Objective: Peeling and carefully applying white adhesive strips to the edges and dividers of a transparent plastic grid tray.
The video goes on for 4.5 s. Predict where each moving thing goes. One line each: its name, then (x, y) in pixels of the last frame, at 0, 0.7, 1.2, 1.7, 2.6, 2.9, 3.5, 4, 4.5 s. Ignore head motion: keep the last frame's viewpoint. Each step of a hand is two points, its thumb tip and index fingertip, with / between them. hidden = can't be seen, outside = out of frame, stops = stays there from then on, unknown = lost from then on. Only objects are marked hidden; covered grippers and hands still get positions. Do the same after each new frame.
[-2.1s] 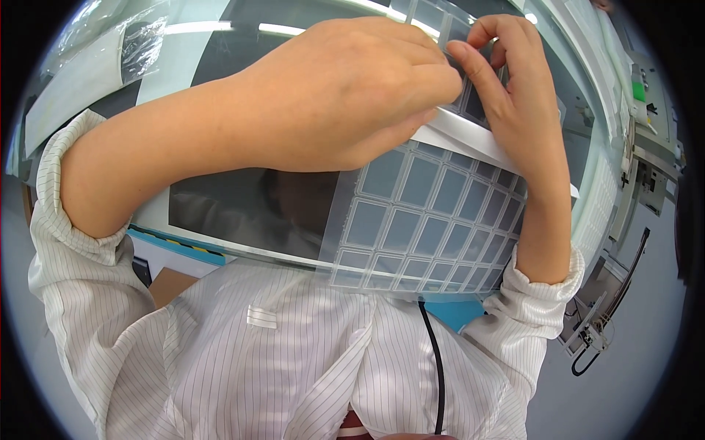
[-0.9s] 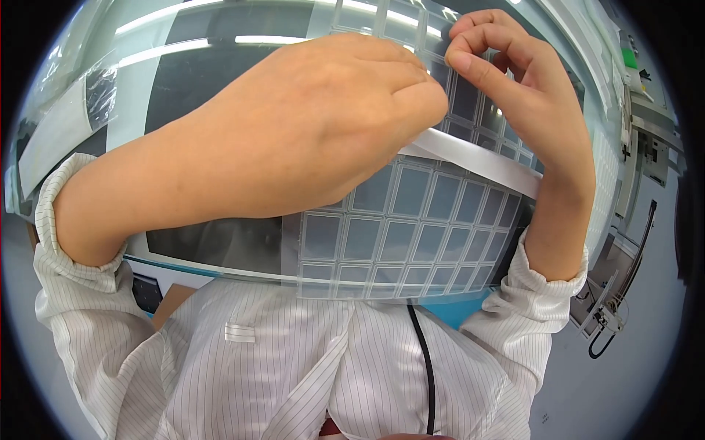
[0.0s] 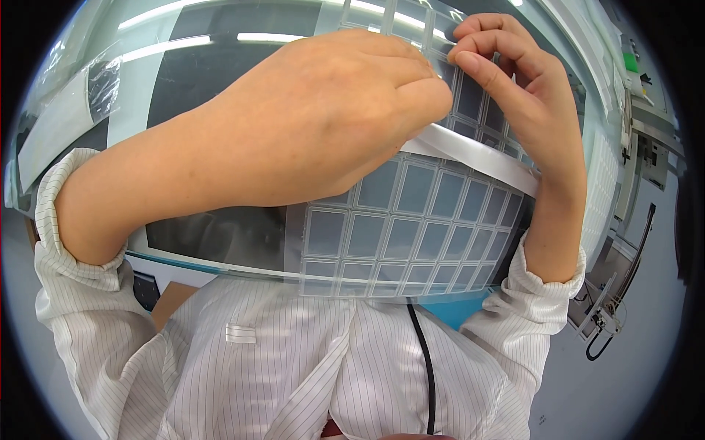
long white adhesive backing strip: (476, 156) (475, 133) (472, 89) (480, 109) (471, 101) (471, 102) (468, 100) (468, 98) (458, 85)
left hand: (394, 117)/(409, 110) (402, 95)/(412, 88) (418, 62)/(406, 48) (388, 74)/(404, 57) (385, 73)/(395, 64) (386, 71)/(399, 60) (387, 69)/(408, 54) (385, 64)/(398, 51) (398, 42)/(388, 27)
right hand: (461, 60)/(460, 61) (480, 51)/(477, 50) (493, 88)/(495, 79) outside/(443, 1) (431, 2)/(431, 3) (429, 5)/(432, 3) outside/(434, 4) outside (446, 58)/(445, 46)

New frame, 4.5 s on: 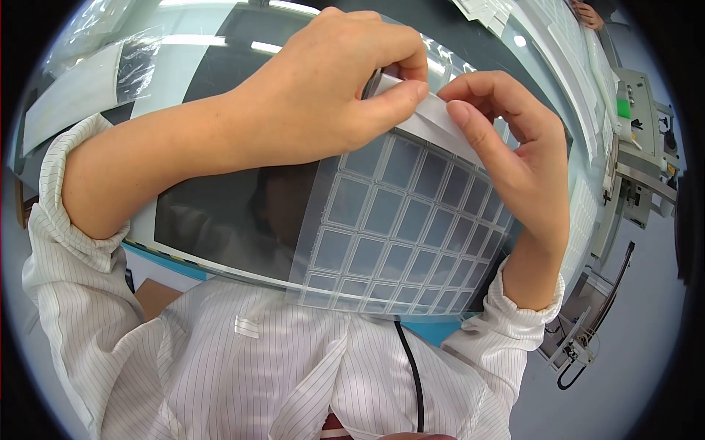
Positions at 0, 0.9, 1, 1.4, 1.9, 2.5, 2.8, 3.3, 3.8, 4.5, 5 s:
long white adhesive backing strip: (460, 136) (492, 169) (491, 169) (489, 167) (485, 166) (478, 161) (477, 160) (468, 139) (472, 142) (490, 165) (501, 154)
left hand: (421, 95)/(415, 80) (432, 123)/(437, 117) (433, 122)/(441, 117) (438, 126)/(433, 116) (433, 123)/(428, 116) (435, 116)/(431, 107) (436, 127)/(436, 115) (431, 103)/(428, 89) (431, 112)/(424, 98) (431, 126)/(414, 118) (471, 107)/(443, 107)
right hand: (454, 111)/(455, 100) (485, 80)/(481, 76) (485, 79)/(482, 76) (485, 79)/(482, 77) (476, 77)/(477, 76) (479, 74)/(473, 76) (473, 72)/(474, 70) (472, 108)/(470, 90) (469, 120)/(473, 106) (489, 105)/(485, 103) (492, 116)/(496, 109)

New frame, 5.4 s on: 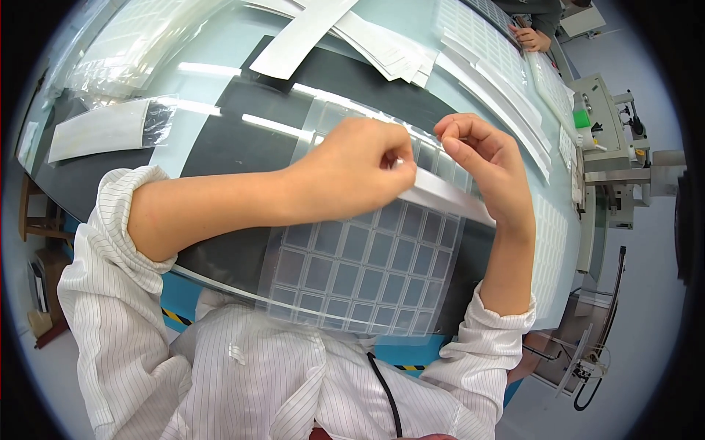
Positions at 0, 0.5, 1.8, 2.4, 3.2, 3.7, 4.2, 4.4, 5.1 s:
left hand: (408, 170)/(396, 172) (389, 180)/(389, 172) unknown
right hand: (444, 144)/(443, 147) (420, 134)/(424, 141) (420, 138)/(423, 141) (416, 136)/(423, 139) (419, 136)/(421, 137) (417, 136)/(424, 138) (417, 136)/(420, 139) stops

